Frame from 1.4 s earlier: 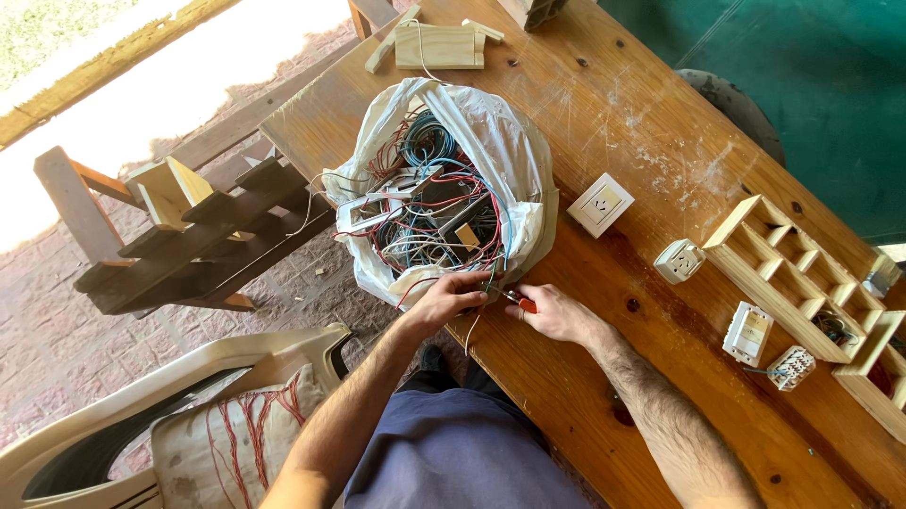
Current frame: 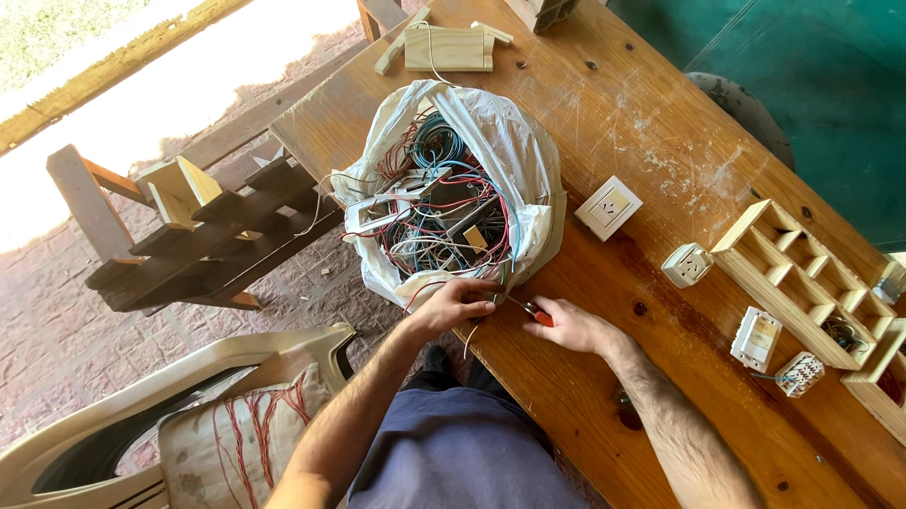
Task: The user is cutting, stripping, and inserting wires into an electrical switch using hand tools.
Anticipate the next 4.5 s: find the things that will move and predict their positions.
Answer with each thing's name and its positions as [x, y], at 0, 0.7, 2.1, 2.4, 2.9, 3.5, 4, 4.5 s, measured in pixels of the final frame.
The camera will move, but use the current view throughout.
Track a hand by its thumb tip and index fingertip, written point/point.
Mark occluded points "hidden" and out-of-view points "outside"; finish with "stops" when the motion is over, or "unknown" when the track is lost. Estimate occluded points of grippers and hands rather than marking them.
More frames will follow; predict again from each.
red-handled cutting pliers: [534, 311] [570, 325] [581, 330] stops
short green wire piece: [503, 286] [544, 316] [761, 469] [750, 464] [728, 450] [742, 443] stops
left hand: [495, 306]/[506, 284] [554, 333]/[552, 319] [745, 433]/[739, 432] [732, 431]/[724, 429] [707, 428]/[700, 422] [685, 440]/[682, 430] [539, 448]/[540, 446] [342, 475]/[345, 471]
right hand: [523, 327]/[538, 322] [555, 343]/[576, 303] [773, 485]/[774, 474] [761, 479]/[764, 470] [741, 465]/[745, 458] [733, 459]/[736, 458] [607, 468]/[608, 465] [507, 476]/[506, 475]

